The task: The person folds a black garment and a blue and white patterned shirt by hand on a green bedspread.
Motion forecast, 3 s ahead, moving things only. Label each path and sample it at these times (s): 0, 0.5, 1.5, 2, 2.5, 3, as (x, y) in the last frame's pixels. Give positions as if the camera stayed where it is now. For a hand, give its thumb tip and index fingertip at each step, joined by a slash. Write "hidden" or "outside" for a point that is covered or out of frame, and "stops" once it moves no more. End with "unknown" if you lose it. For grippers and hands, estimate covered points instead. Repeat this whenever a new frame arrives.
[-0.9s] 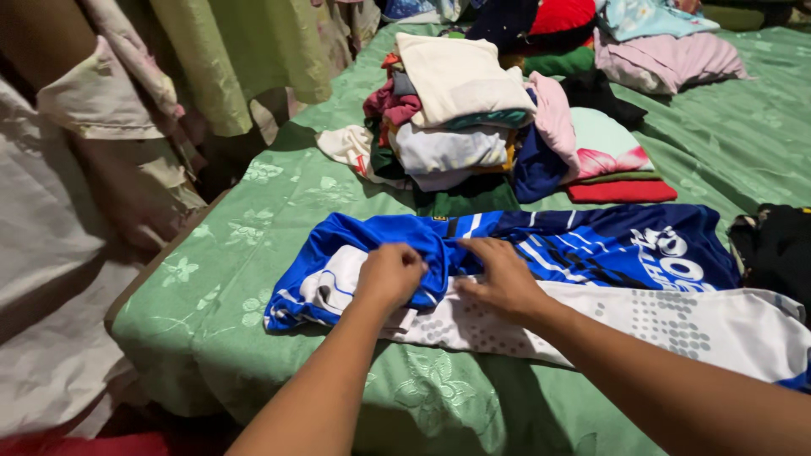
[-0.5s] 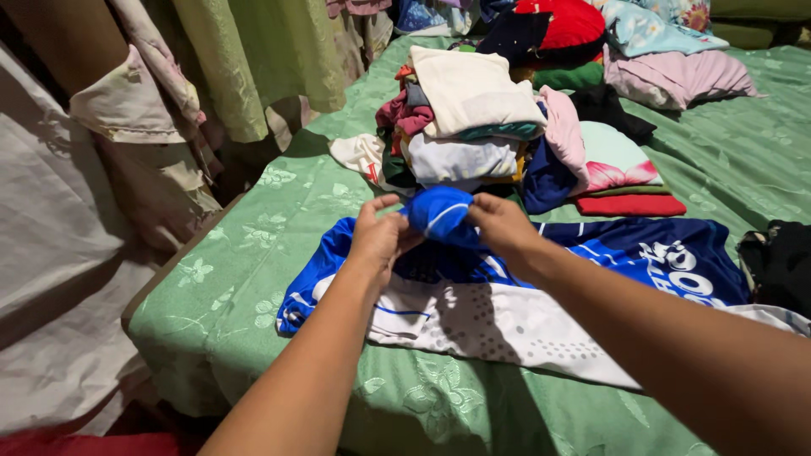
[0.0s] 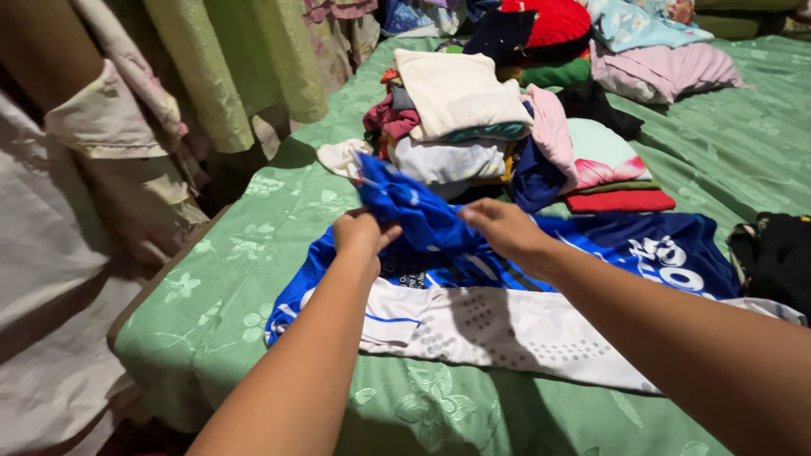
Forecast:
blue and white patterned shirt: (513, 291) (522, 297) (543, 288) (544, 300) (531, 294) (524, 293)
left hand: (371, 214)/(380, 207) (419, 216)/(372, 205) (347, 164)/(348, 165) (348, 227)/(347, 239) (354, 226)/(362, 229) (350, 217)/(345, 217)
right hand: (465, 215)/(459, 217) (568, 257)/(568, 242) (692, 222)/(702, 208) (677, 302)/(691, 276) (439, 252)/(439, 235) (452, 241)/(456, 245)

